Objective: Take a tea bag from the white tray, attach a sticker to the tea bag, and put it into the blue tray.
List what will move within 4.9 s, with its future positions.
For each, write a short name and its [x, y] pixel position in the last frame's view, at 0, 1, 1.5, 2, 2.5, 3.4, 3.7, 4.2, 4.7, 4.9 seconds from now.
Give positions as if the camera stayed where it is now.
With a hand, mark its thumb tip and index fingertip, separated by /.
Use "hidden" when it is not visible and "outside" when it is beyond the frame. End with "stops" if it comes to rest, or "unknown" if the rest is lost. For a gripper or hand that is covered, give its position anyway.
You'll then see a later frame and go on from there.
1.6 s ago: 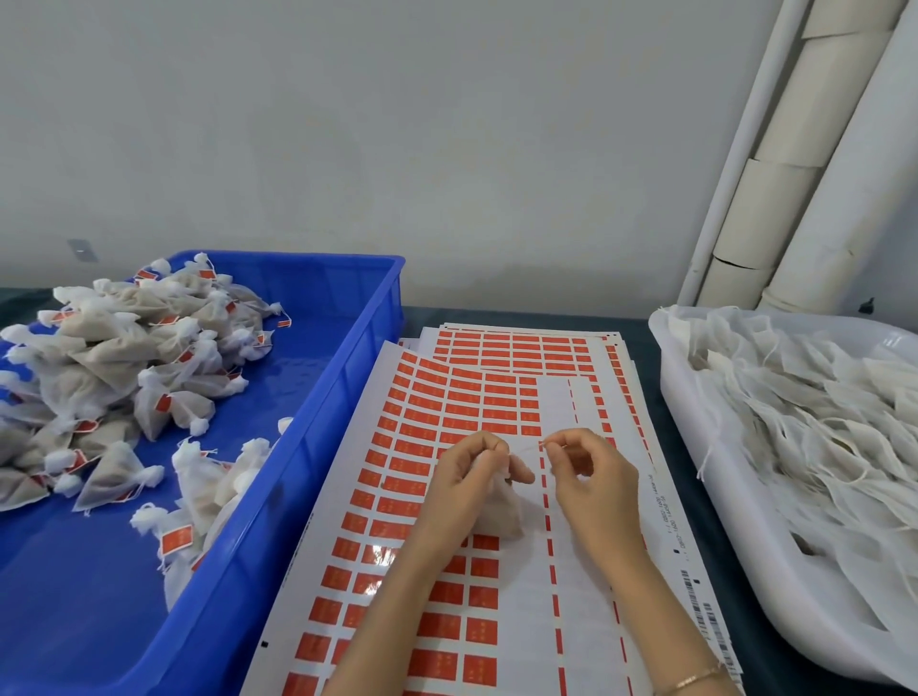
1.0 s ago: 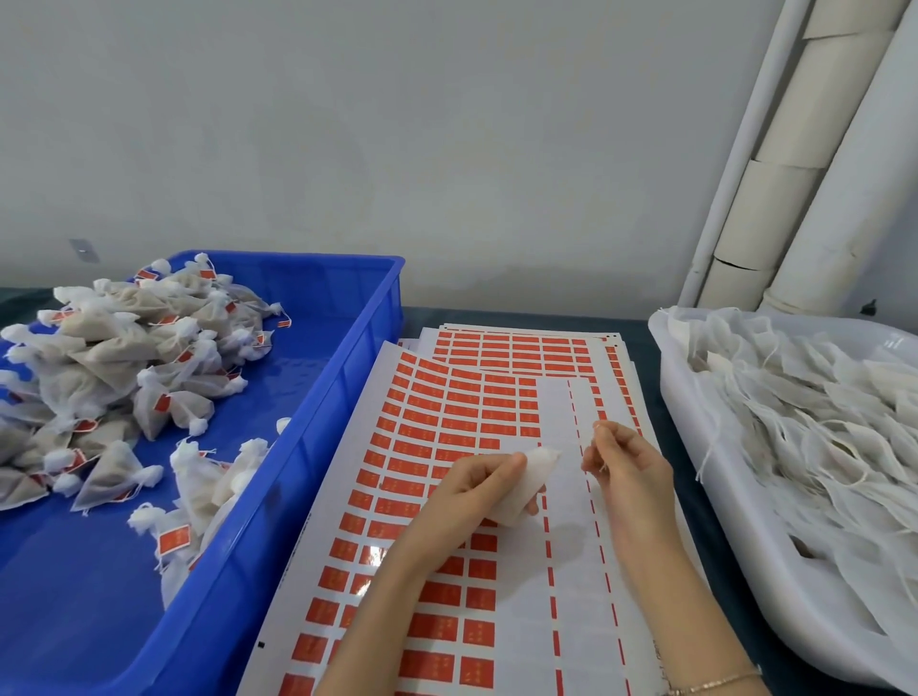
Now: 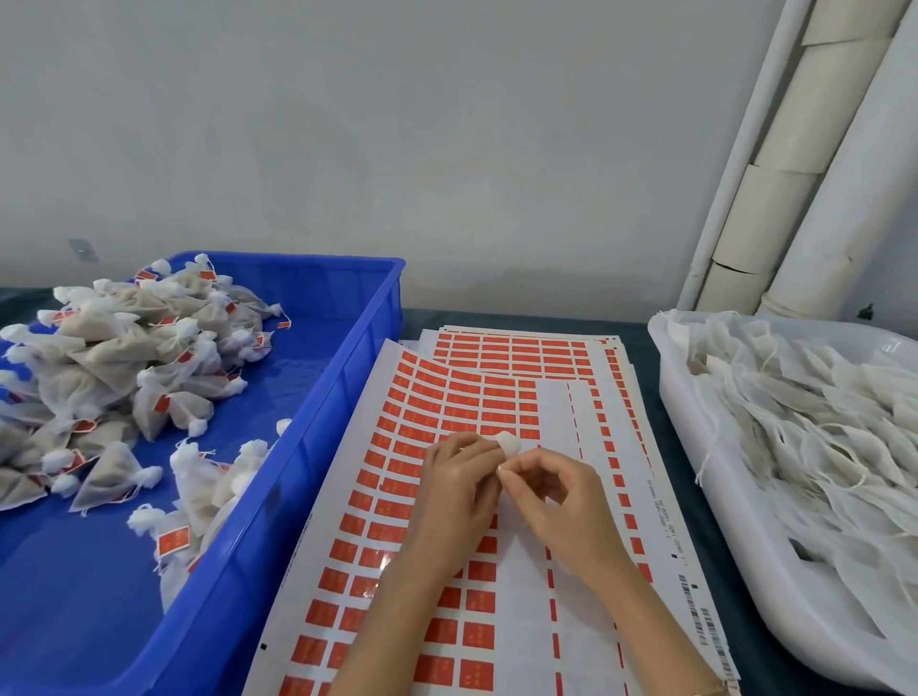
white drawstring tea bag: [505, 448] [511, 467] [502, 476] [498, 473] [499, 476] [479, 505] [480, 506] [490, 496] [494, 483] [496, 494]
left hand: [505, 466]/[516, 452] [513, 450]/[519, 441] [501, 448]/[504, 446] [498, 444]/[513, 445] [499, 445]/[514, 442] [489, 461]/[518, 461] [485, 470]/[517, 468] [484, 440]/[509, 457] [524, 462]/[521, 456] [528, 466]/[525, 461]
right hand: [497, 472]/[496, 467] [523, 451]/[516, 440] [524, 453]/[532, 451] [511, 475]/[512, 454] [506, 478]/[504, 464] [476, 507]/[474, 485] [480, 502]/[477, 482] [484, 492]/[493, 470] [518, 470]/[524, 465] [540, 458]/[544, 458]

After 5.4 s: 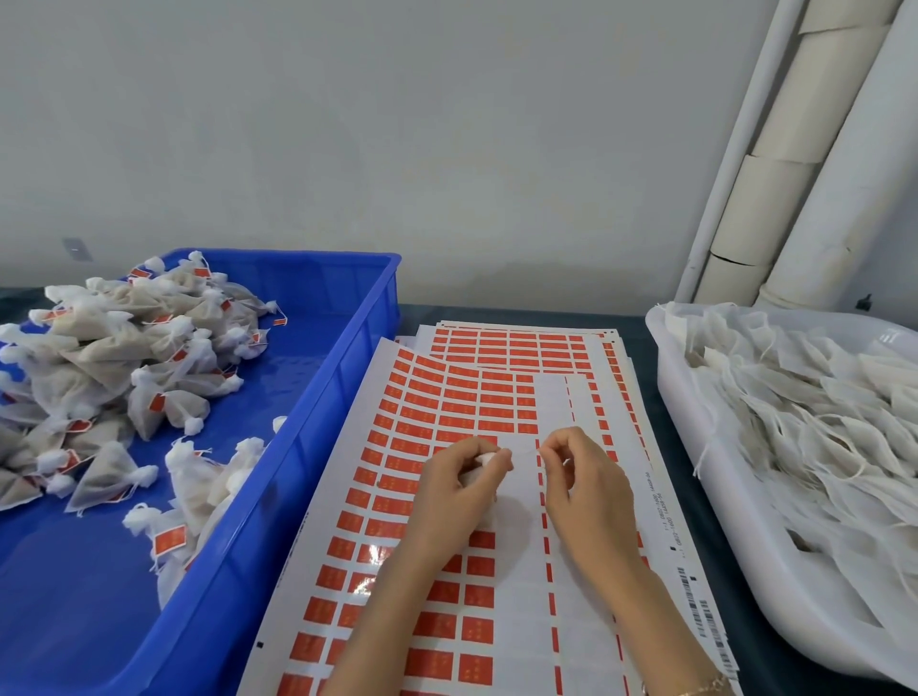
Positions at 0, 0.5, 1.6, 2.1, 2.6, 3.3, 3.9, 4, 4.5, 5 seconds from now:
white drawstring tea bag: [480, 476] [462, 465] hidden [501, 428] hidden hidden hidden hidden hidden [497, 433]
left hand: [506, 449]/[513, 463] [480, 446]/[485, 458] [456, 375]/[471, 363] [520, 421]/[525, 408] [552, 444]/[533, 418] [537, 429]/[530, 417] [538, 432]/[533, 420] [535, 429]/[529, 418] [545, 433]/[534, 422] [523, 419]/[518, 420]
right hand: [538, 452]/[540, 451] [557, 454]/[591, 428] [578, 453]/[573, 433] [565, 434]/[567, 424] [576, 428]/[574, 423] stops

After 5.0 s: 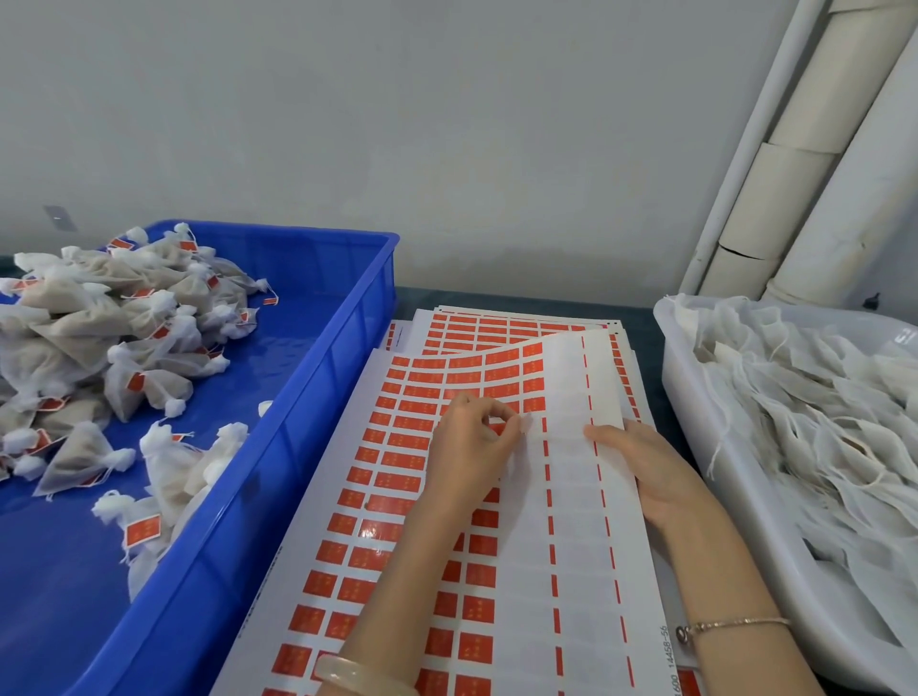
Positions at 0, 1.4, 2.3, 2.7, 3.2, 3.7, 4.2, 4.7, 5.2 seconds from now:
white drawstring tea bag: [495, 425] [489, 449] [479, 426] [502, 448] [490, 440] [490, 449] [485, 458] [479, 465] [480, 466]
red sticker: [525, 423] [571, 432] [609, 411] [565, 413] [549, 431] [548, 430] [535, 436] [524, 426] [522, 427]
left hand: [523, 411]/[517, 412] [494, 400]/[514, 376] [524, 405]/[524, 405] [553, 433]/[552, 431] [541, 423]/[540, 425] [539, 426]/[542, 426] [526, 427]/[534, 435] [514, 414]/[519, 433] [508, 413]/[501, 421]
right hand: [577, 426]/[577, 416] [548, 432]/[525, 425] [602, 393]/[584, 393] [570, 401]/[576, 403] [549, 414]/[553, 416] [546, 411]/[549, 410] [537, 423]/[535, 415] [526, 431]/[523, 413] [522, 437]/[520, 419]

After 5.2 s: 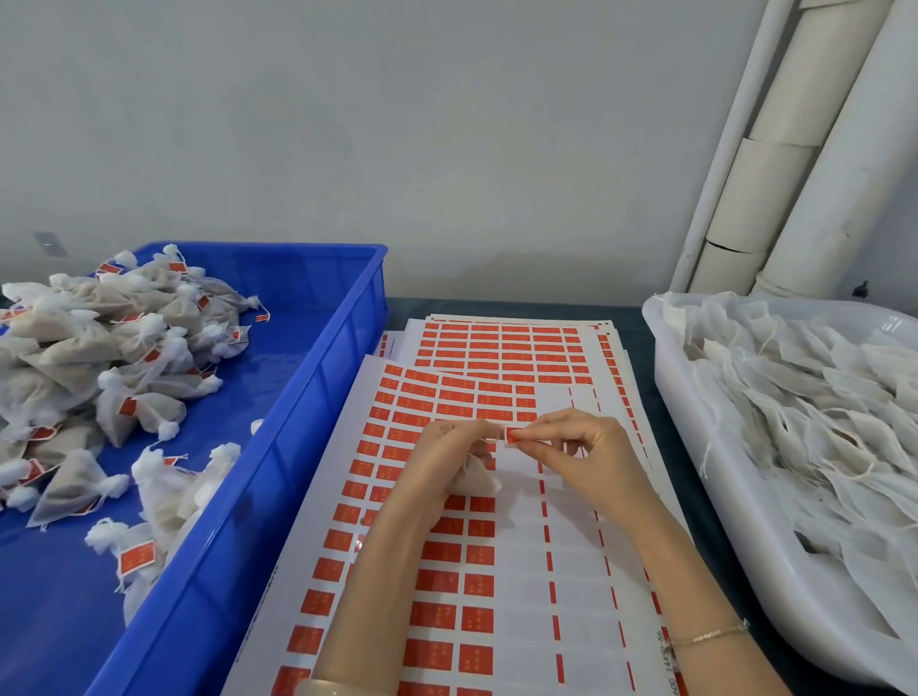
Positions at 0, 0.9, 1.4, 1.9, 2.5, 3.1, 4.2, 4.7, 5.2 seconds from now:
white drawstring tea bag: [475, 475] [475, 466] [482, 460] [474, 464] [407, 489] [182, 482] hidden hidden hidden
white drawstring tea bag: hidden hidden hidden hidden hidden hidden [876, 575] [835, 458] [495, 482]
left hand: [501, 420]/[494, 428] [513, 411]/[512, 420] [527, 429]/[524, 441] [469, 429]/[476, 412] [417, 482]/[435, 447] [142, 449]/[146, 426] [867, 568]/[870, 525] [814, 396]/[817, 401] [472, 427]/[477, 434]
right hand: [516, 443]/[513, 426] [522, 427]/[525, 415] [526, 429]/[527, 427] [537, 426]/[534, 426] [402, 496]/[394, 455] [160, 450]/[160, 422] [865, 586]/[858, 562] [883, 425]/[859, 412] [520, 446]/[528, 440]

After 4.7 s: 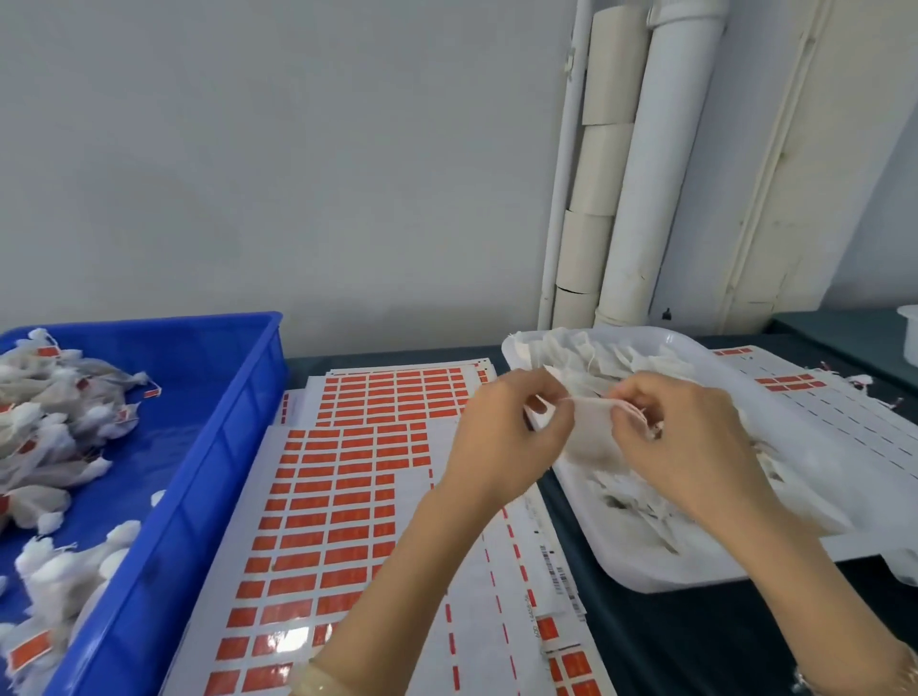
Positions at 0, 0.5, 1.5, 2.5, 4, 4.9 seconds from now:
white drawstring tea bag: [591, 433] [390, 503] [385, 527] [404, 504] [395, 489] [395, 486]
left hand: [572, 396]/[575, 399] [367, 461]/[371, 466] [397, 474]/[404, 481] [405, 472]/[421, 492] [397, 458]/[408, 474] [390, 456]/[400, 486]
right hand: [614, 409]/[601, 402] [407, 469]/[414, 463] [403, 480]/[404, 472] [483, 434]/[481, 431] [404, 468]/[403, 457] [403, 485]/[400, 476]

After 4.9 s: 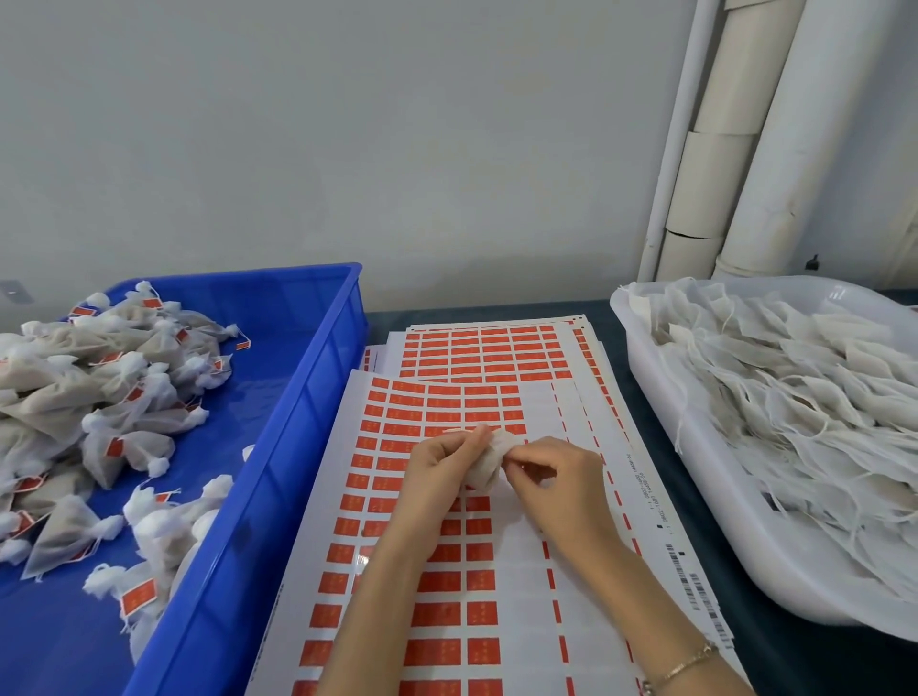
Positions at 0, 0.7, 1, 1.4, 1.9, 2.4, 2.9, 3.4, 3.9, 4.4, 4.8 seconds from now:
white drawstring tea bag: [489, 459] [495, 465] [494, 466] [480, 476] [485, 469] [483, 471] [470, 467] [471, 465] [472, 466] [473, 402] [485, 432]
sheet of red stickers: [436, 527] [436, 527] [436, 527] [436, 527] [436, 527] [436, 527] [436, 527] [436, 527] [444, 510] [450, 501] [447, 502]
left hand: [485, 425]/[494, 458] [486, 428]/[498, 430] [495, 435]/[508, 441] [481, 420]/[503, 423] [499, 437]/[502, 441] [511, 428]/[508, 439] [483, 420]/[495, 434] [481, 424]/[491, 431] [480, 423]/[489, 429] [492, 387]/[497, 374] [527, 427]/[514, 405]
right hand: [498, 458]/[494, 447] [495, 461]/[496, 437] [497, 462]/[503, 433] [486, 466]/[490, 445] [499, 452]/[505, 445] [531, 432]/[537, 432] [530, 438]/[533, 435] [515, 433]/[574, 402] [545, 413]/[597, 383] [540, 422]/[544, 412] [549, 420]/[551, 411]

